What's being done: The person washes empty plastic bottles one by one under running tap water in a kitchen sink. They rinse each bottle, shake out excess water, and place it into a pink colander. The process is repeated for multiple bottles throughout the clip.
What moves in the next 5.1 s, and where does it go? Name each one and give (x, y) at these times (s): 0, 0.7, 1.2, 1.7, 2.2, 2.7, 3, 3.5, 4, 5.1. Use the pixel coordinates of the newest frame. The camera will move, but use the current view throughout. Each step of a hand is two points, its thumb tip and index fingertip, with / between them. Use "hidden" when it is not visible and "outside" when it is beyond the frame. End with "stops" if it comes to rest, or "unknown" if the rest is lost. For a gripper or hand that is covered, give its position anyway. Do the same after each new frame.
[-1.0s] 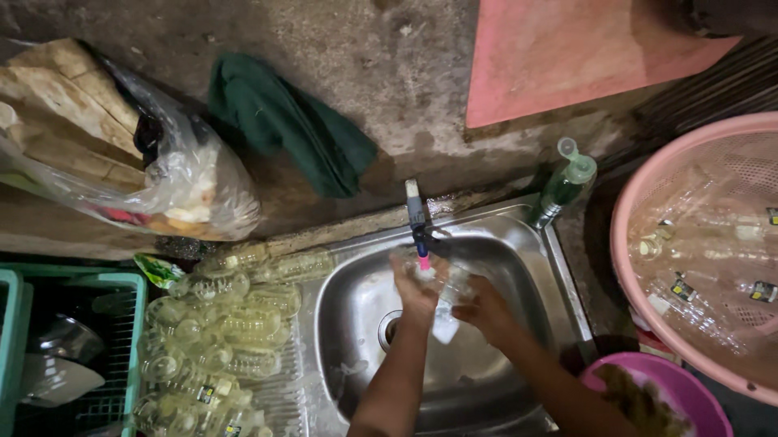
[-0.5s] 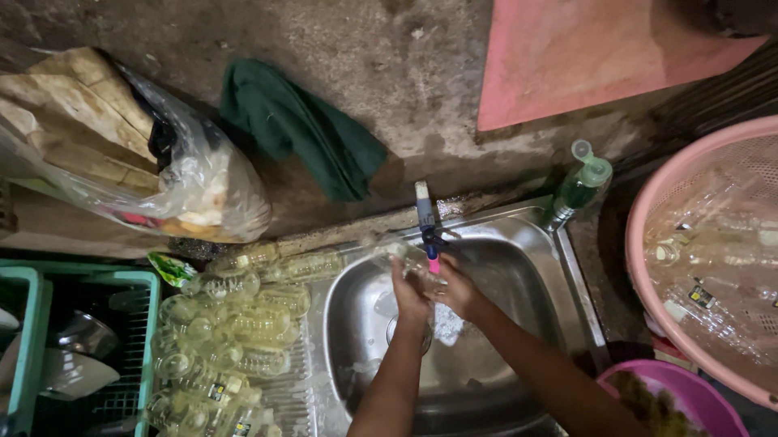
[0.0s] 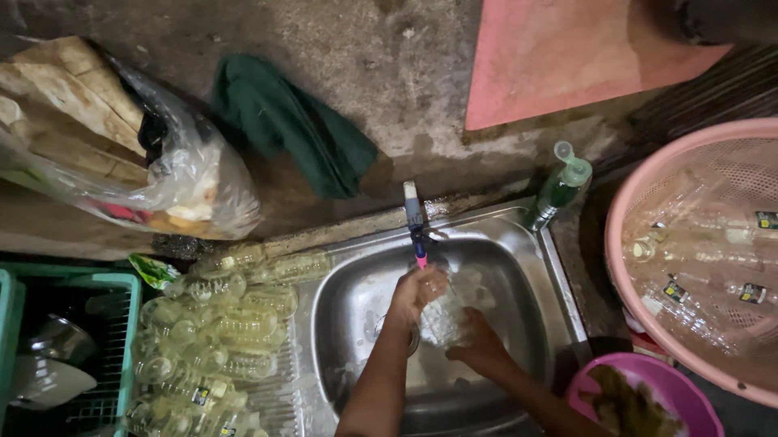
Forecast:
clear plastic bottle: (440, 316) (432, 306) (435, 301) (434, 299) (434, 299) (430, 302) (430, 305) (423, 331) (386, 304) (390, 306)
left hand: (428, 267)/(437, 269) (442, 282)/(428, 264) (449, 317)/(428, 292) (448, 314)/(428, 291) (442, 328)/(431, 309) (436, 328)/(427, 305) (437, 328)/(424, 302) (415, 350)/(409, 335) (371, 319)/(341, 295) (348, 319)/(356, 304)
right hand: (449, 353)/(464, 308) (441, 355)/(449, 314) (442, 348)/(449, 302) (438, 343)/(448, 298) (435, 345)/(448, 298) (438, 311)/(444, 274) (429, 270)/(433, 248) (440, 286)/(439, 276) (429, 288)/(420, 276) (435, 284)/(434, 265)

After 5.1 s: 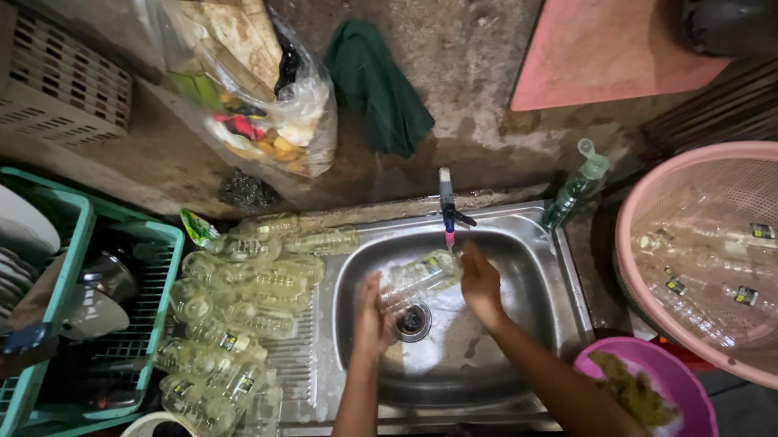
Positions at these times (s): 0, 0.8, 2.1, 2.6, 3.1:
clear plastic bottle: (417, 279) (417, 280) (423, 279) (429, 260) (472, 250)
left hand: (378, 284)/(384, 276) (406, 285)/(385, 257) (436, 279)/(406, 259) (410, 265)/(399, 261) (444, 250)/(459, 254)
right hand: (462, 263)/(461, 247) (460, 270)/(453, 269) (450, 274)/(443, 276) (467, 237)/(465, 237) (515, 218)/(510, 216)

